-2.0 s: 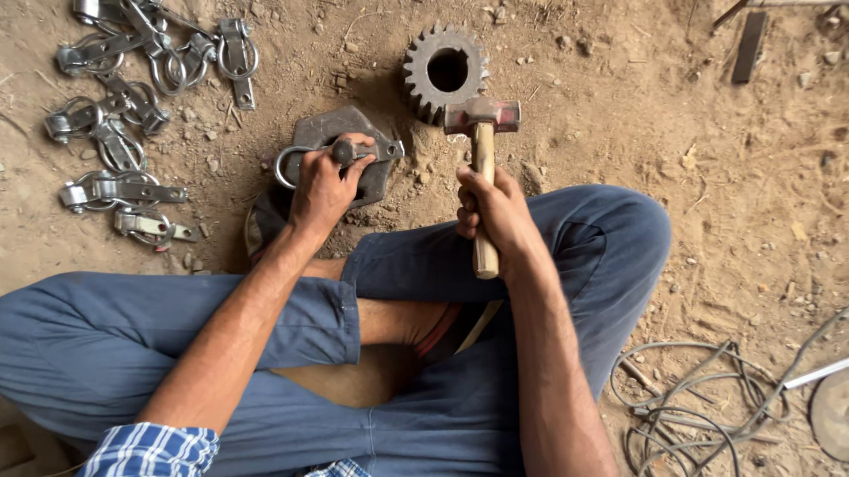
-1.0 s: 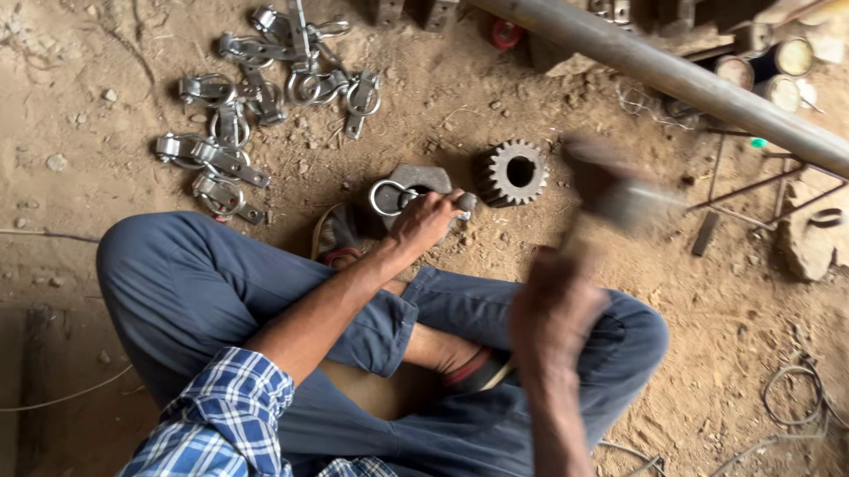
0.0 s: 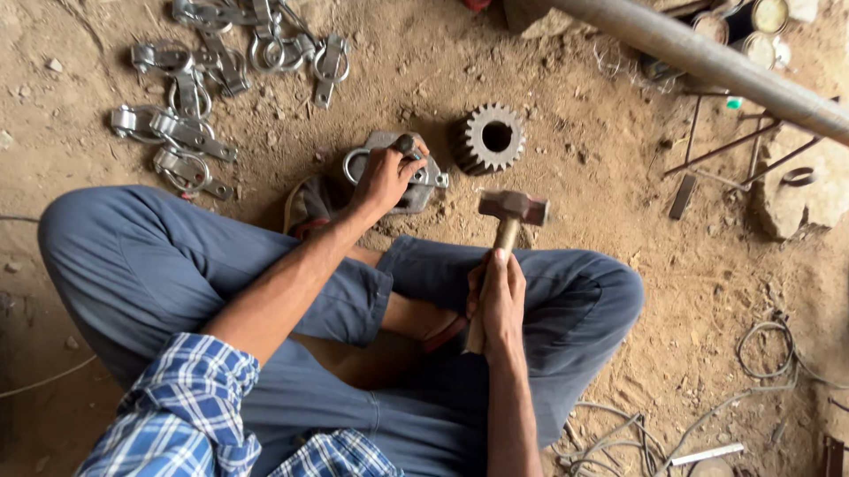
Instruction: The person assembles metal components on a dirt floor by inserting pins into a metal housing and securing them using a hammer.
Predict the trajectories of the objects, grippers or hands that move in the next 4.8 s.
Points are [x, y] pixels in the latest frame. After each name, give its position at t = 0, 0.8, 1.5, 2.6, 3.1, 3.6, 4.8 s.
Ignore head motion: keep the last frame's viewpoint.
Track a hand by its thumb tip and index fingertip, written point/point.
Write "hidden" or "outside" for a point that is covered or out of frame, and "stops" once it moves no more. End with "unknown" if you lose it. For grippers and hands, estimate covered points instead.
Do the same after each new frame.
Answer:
wooden-handled hammer: [504, 242] [512, 240] [635, 217] [518, 243] [508, 239] [511, 236] [515, 234]
steel punch: [410, 150] [418, 165] [441, 169] [412, 153] [406, 157] stops
left hand: [423, 163]/[420, 155] [431, 172]/[427, 163] [438, 183]/[438, 165] [425, 162]/[425, 154] [424, 168]/[424, 158] stops
right hand: [501, 255]/[483, 269] [507, 248]/[487, 265] [547, 243]/[543, 247] [518, 254]/[497, 262] [508, 249]/[487, 259] stops

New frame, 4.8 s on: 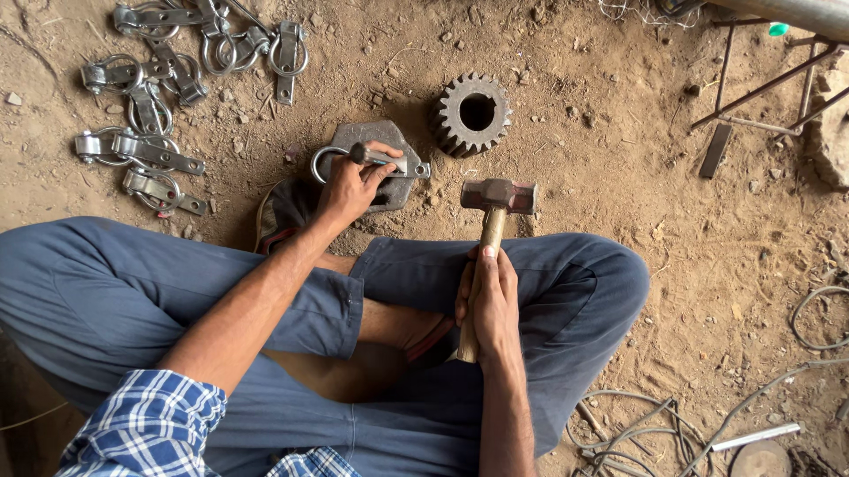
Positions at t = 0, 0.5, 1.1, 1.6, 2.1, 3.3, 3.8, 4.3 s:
wooden-handled hammer: [492, 235] [490, 236] [455, 221] [733, 260] [445, 239] [479, 223] [466, 181] [482, 235]
steel punch: [371, 158] [378, 159] [423, 161] [436, 163] hidden [426, 158] [437, 157] [427, 144]
left hand: [391, 167]/[393, 156] [397, 169]/[397, 156] [415, 171]/[413, 150] [412, 176]/[421, 151] [414, 171]/[415, 170] [415, 173]/[421, 146] [425, 163]/[427, 148] [422, 152]/[423, 139]
right hand: [489, 249]/[469, 259] [489, 248]/[467, 259] [440, 242]/[453, 242] [467, 219]/[501, 187] [430, 253]/[443, 249] [466, 241]/[471, 256] [451, 205]/[464, 212] [479, 248]/[463, 262]

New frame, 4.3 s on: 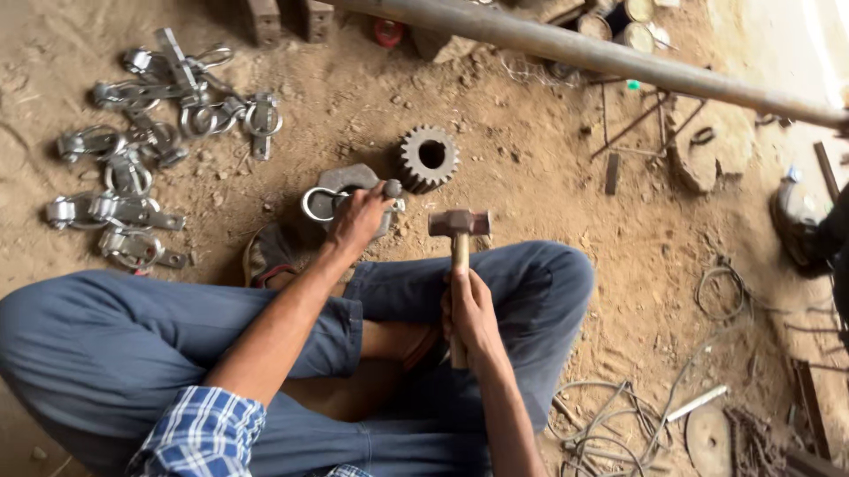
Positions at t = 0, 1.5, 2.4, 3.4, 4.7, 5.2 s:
wooden-handled hammer: [459, 258] [466, 256] [455, 248] [443, 228] [490, 284] [492, 275]
steel punch: [390, 191] [363, 190] [395, 197] [405, 199] [361, 189] [371, 193]
left hand: [386, 198]/[386, 187] [380, 201]/[379, 193] [392, 207]/[391, 190] [397, 212]/[401, 206] [381, 201]/[379, 194] [387, 204]/[385, 197]
right hand: [459, 269]/[445, 285] [451, 279]/[452, 285] [445, 267]/[455, 264] [437, 246]/[447, 249] [469, 300]/[474, 315] [487, 288]/[477, 308]

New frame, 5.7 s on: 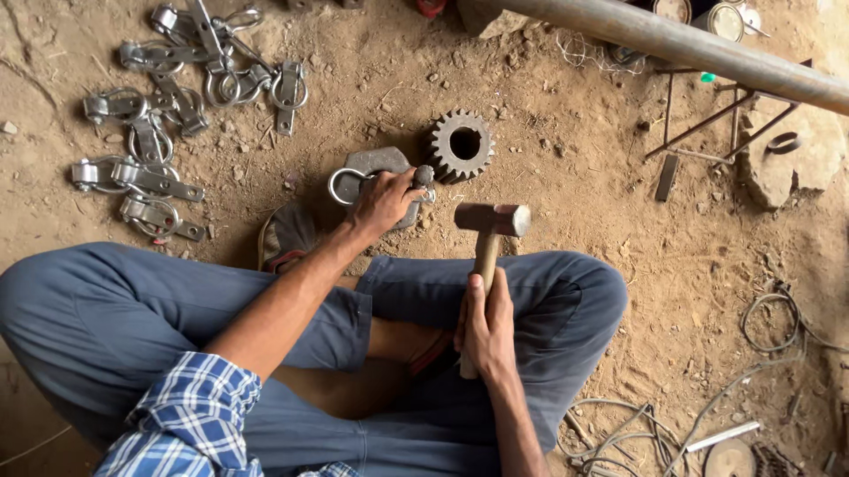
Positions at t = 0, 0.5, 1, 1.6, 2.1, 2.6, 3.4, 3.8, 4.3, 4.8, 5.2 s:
wooden-handled hammer: [486, 258] [712, 239] [547, 167] [461, 252] [443, 311] [442, 313] [471, 305] [464, 297] [464, 290] [460, 291] [469, 325]
steel punch: [421, 178] [423, 181] [429, 170] [403, 168] [377, 137] [384, 150] [377, 150] [389, 179] [397, 177] [387, 166] [334, 125]
left hand: [419, 193]/[416, 169] [418, 193]/[416, 173] [420, 187]/[416, 164] [404, 177]/[397, 159] [394, 152]/[385, 150] [402, 165]/[397, 160] [398, 161]/[400, 155] [410, 189]/[409, 179] [412, 186]/[410, 177] [400, 174]/[397, 169] [353, 132]/[353, 131]
right hand: [475, 273]/[470, 285] [520, 242]/[507, 220] [525, 206]/[502, 219] [453, 270]/[446, 282] [417, 333]/[428, 339] [417, 352]/[434, 330] [442, 344]/[451, 329] [439, 337]/[449, 306] [437, 328]/[445, 304] [428, 327]/[438, 313] [435, 367]/[451, 355]

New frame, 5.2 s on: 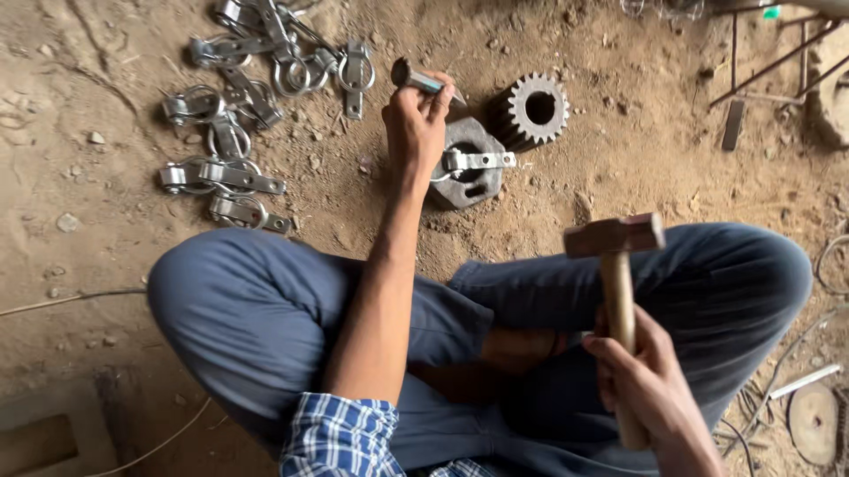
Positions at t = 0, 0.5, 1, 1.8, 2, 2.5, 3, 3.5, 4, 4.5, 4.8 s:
wooden-handled hammer: [617, 291] [595, 254] [611, 269] [636, 254] [633, 253] [632, 250] [636, 203] [616, 200] [592, 154] outside [601, 139]
steel punch: [426, 83] [449, 122] [577, 79] [472, 136] [475, 139] [500, 129] [494, 129] [503, 126] [504, 121] stops
left hand: [449, 90]/[446, 89] [473, 132]/[471, 128] [597, 96]/[595, 82] [494, 146]/[487, 136] [498, 147]/[491, 138] [504, 145]/[499, 129] [499, 140]/[487, 140] [499, 141]/[498, 119] [498, 140]/[494, 112] [486, 140]/[490, 110] [487, 144]/[495, 115]
right hand: [587, 337]/[596, 323] [574, 299]/[590, 276] [606, 310]/[618, 287] [613, 297]/[614, 271] [609, 295]/[610, 269] [611, 273]/[605, 273] [613, 224]/[610, 239] [596, 220]/[593, 236] [573, 181]/[574, 195] [708, 154]/[703, 144] [580, 173]/[585, 183]

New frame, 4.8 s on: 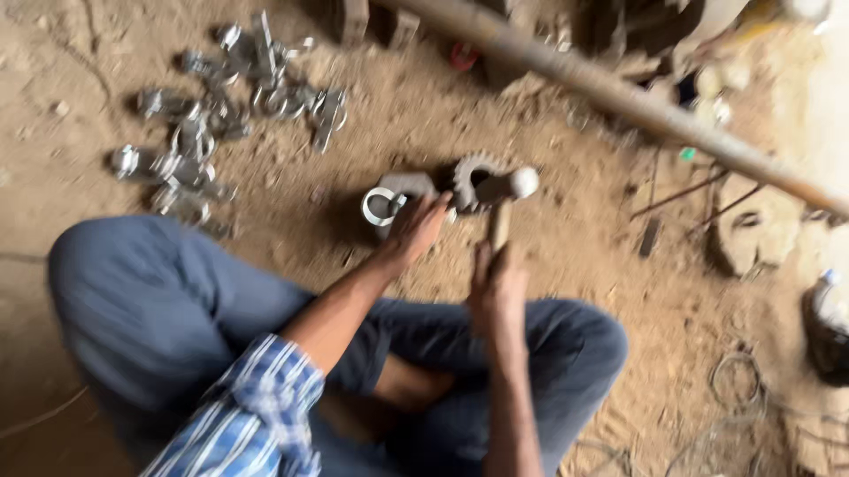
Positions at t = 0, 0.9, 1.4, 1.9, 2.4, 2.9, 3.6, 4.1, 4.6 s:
wooden-handled hammer: [500, 223] [541, 257] [546, 279] [549, 278] [550, 278] [549, 281] [545, 282] [546, 279] [537, 274]
steel punch: [449, 197] [445, 189] [449, 168] [436, 173] [394, 157] [433, 259] [436, 247] [372, 265] [352, 244]
shiny metal clamp with ring: [401, 205] [401, 205] [423, 216] [404, 219] [389, 213] [391, 212] [373, 223] [388, 234] [375, 229]
hexagonal iron block: [405, 197] [405, 197] [414, 221] [400, 225] [386, 222] [375, 208] [368, 216] [380, 232] [377, 232]
left hand: [429, 217]/[441, 195] [438, 203]/[433, 195] [446, 178]/[434, 183] [428, 184]/[416, 186] [398, 171]/[387, 176] [419, 254]/[407, 250] [430, 259]/[412, 251] [363, 277]/[348, 268] [337, 258]/[319, 254]
right hand: [479, 247]/[485, 258] [525, 276]/[512, 292] [518, 298]/[519, 296] [525, 296]/[526, 292] [525, 299]/[526, 297] [523, 300]/[525, 299] [521, 302]/[523, 298] [522, 300]/[523, 299] [514, 294]/[516, 291]

